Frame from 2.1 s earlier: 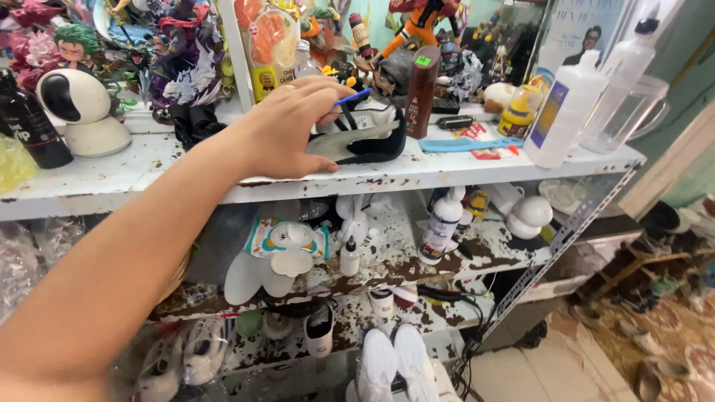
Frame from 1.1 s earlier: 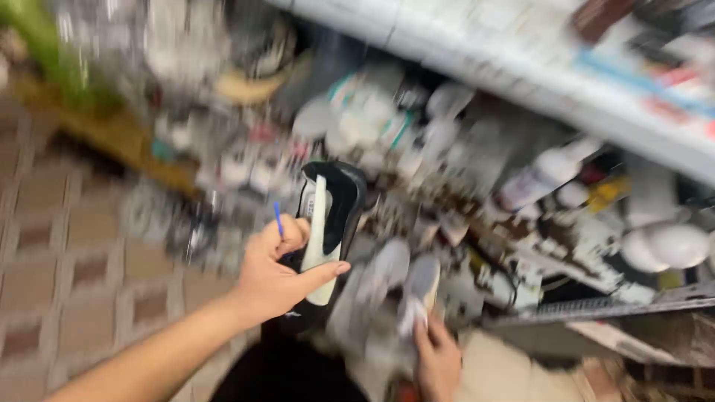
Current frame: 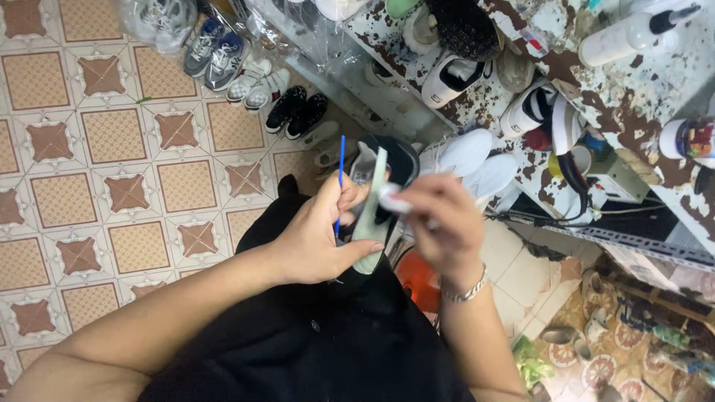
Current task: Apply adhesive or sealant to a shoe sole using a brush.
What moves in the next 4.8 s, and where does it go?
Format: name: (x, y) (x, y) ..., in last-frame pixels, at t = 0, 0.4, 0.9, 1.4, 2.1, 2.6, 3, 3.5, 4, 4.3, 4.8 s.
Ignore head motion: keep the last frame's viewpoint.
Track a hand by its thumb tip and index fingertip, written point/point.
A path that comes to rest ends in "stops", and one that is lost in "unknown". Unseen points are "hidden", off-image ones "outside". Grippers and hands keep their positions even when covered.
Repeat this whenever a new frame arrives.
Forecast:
black shoe with pale green stripe: (369, 212) (381, 198) (374, 198) (370, 202) (377, 210) (388, 218) (396, 227) (384, 223) (397, 147) (528, 30) outside
thin blue paintbrush: (340, 188) (345, 183) (340, 175) (334, 175) (339, 178) (352, 189) (353, 197) (344, 189) (361, 121) (463, 80) (596, 57)
white wipe: (392, 199) (372, 216) (364, 227) (369, 236) (405, 250) (411, 263) (379, 271) (558, 163) (643, 126) stops
small white glue bottle: (614, 41) (614, 41) (614, 41) (614, 41) (614, 41) (614, 41) (614, 41) (614, 41) (604, 65) (620, 126) (638, 233)
black nozzle cap: (666, 20) (666, 20) (666, 20) (666, 20) (666, 20) (666, 20) (666, 20) (666, 20) (648, 49) (674, 130) (688, 251)
left hand: (378, 248)/(351, 206) (379, 251)/(358, 196) (353, 212)/(345, 193) (360, 206)/(341, 194) (366, 206)/(348, 196) (375, 212)/(359, 206) (377, 223)/(361, 215) (364, 218)/(347, 208) (373, 168)/(371, 141) (458, 101)/(479, 69) (621, 77)/(684, 60)
right hand: (407, 208)/(398, 194) (383, 225)/(374, 213) (377, 240)/(366, 226) (384, 246)/(374, 233) (414, 255)/(407, 247) (424, 268)/(415, 261) (391, 282)/(384, 275) (568, 178)/(582, 173) (581, 59)/(653, 53) (609, 115)/(648, 123) (615, 222)/(650, 228)

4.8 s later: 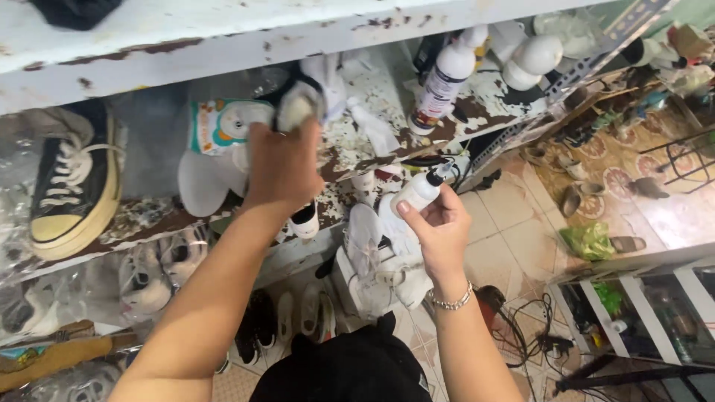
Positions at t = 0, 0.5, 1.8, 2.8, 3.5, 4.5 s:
black shoe with pale green stripe: (297, 112) (262, 111) (274, 153) (274, 153) (274, 153) (250, 160)
thin blue paintbrush: (277, 205) (304, 126) (327, 122) outside (409, 229) (370, 109)
small white glue bottle: (416, 195) (420, 206) (357, 197) (335, 144) (321, 158) (321, 158)
black nozzle cap: (438, 175) (431, 187) (349, 176) outside outside hidden
left hand: (308, 168)/(313, 139) (294, 147)/(290, 137) (387, 183)/(346, 157) outside (378, 253)/(379, 247) (313, 229)/(274, 177)
right hand: (402, 207)/(415, 186) (409, 221)/(416, 190) (350, 217)/(357, 182) (326, 160)/(345, 127) (396, 241)/(388, 201) (360, 109)/(363, 94)

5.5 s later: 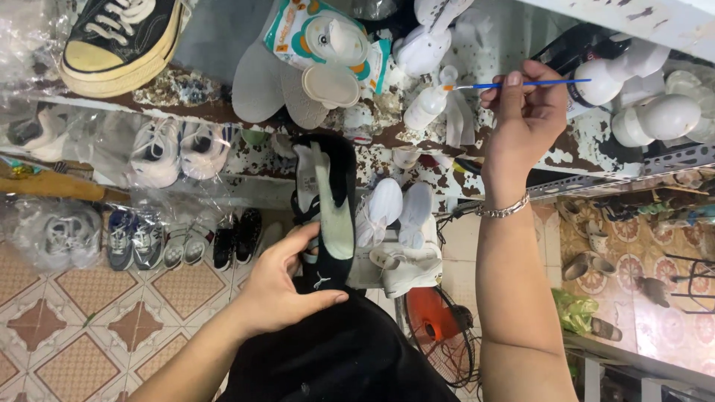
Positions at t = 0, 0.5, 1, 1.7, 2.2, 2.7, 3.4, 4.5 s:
black shoe with pale green stripe: (327, 212) (340, 212) (381, 235) (389, 253) (390, 254) (390, 256) (386, 254) (347, 244)
thin blue paintbrush: (516, 84) (488, 223) (469, 276) (467, 273) (469, 275) (467, 275) (463, 271) (442, 273)
left hand: (341, 299)/(329, 221) (358, 303)/(352, 222) (376, 328)/(381, 241) (377, 349)/(385, 255) (375, 352)/(385, 258) (374, 355)/(383, 262) (369, 355)/(379, 261) (351, 340)/(354, 252)
right hand: (515, 74)/(526, 64) (503, 218)/(505, 219) (466, 272)/(483, 271) (466, 266)/(481, 270) (468, 268)/(483, 272) (466, 267)/(481, 270) (464, 263)/(476, 268) (436, 269)/(457, 268)

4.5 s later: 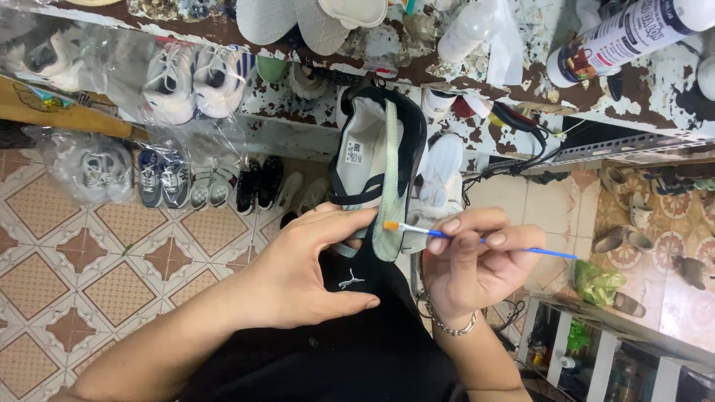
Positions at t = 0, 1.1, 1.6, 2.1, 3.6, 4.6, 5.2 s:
black shoe with pale green stripe: (375, 192) (360, 181) (345, 192) (337, 195) (377, 184) (400, 202) (399, 203)
thin blue paintbrush: (478, 240) (470, 224) (600, 74) (562, 4) (515, 233) (506, 266) (504, 284)
left hand: (369, 302)/(378, 208) (360, 290)/(364, 198) (347, 296)/(349, 207) (345, 297)/(343, 209) (363, 305)/(366, 214) (376, 322)/(384, 230) (378, 320)/(385, 235)
right hand: (473, 235)/(497, 236) (451, 216)/(483, 221) (590, 66)/(606, 73) outside (542, 232)/(543, 236) (516, 271)/(536, 267) (509, 287)/(536, 286)

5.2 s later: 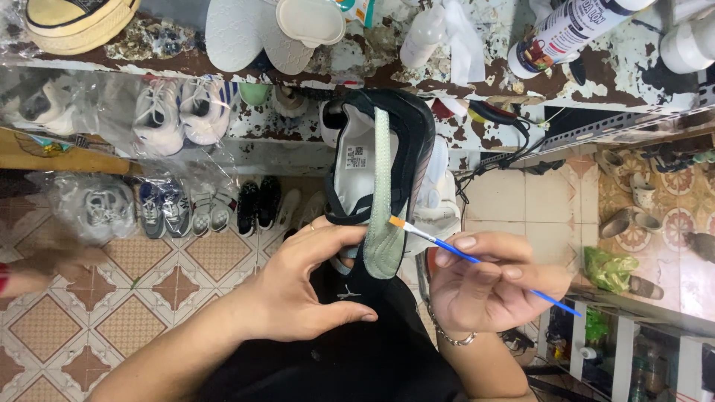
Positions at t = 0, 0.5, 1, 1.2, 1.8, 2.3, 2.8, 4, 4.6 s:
thin blue paintbrush: (483, 266) (479, 277) (477, 287) (473, 281) (473, 288) (471, 285) (468, 284) (473, 291) (476, 302)
right hand: (486, 267)/(513, 265) (480, 280)/(511, 277) (475, 286)/(506, 287) (471, 282)/(503, 284) (469, 285)/(501, 288) (467, 282)/(499, 286) (467, 284)/(499, 288) (474, 293)/(507, 296) (475, 299)/(507, 304)

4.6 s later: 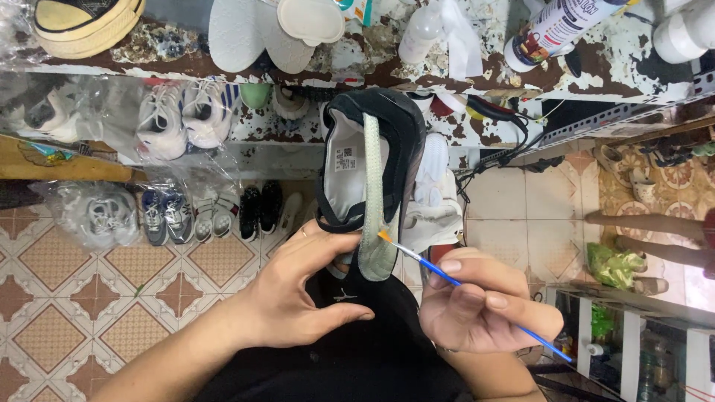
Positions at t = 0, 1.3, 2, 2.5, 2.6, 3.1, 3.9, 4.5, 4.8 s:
black shoe with pale green stripe: (369, 201) (365, 201) (339, 190) (313, 191) (312, 193) (314, 195) (329, 185) (391, 197) (407, 210)
thin blue paintbrush: (473, 294) (479, 246) (493, 166) (534, 34) (533, 18) outside (528, 19) (492, 234) (501, 251)
left hand: (363, 313)/(357, 239) (361, 316)/(356, 236) (342, 290)/(341, 204) (319, 273)/(321, 184) (320, 275)/(322, 186) (321, 273)/(321, 195) (339, 268)/(339, 192) (380, 289)/(392, 209) (391, 303)/(405, 222)
right hand: (472, 291)/(503, 294) (486, 244)/(506, 248) (499, 160)/(513, 170) (531, 29)/(546, 24) (529, 9)/outside (455, 3)/outside (530, 10)/(543, 6) (496, 231)/(515, 235) (500, 248)/(519, 254)

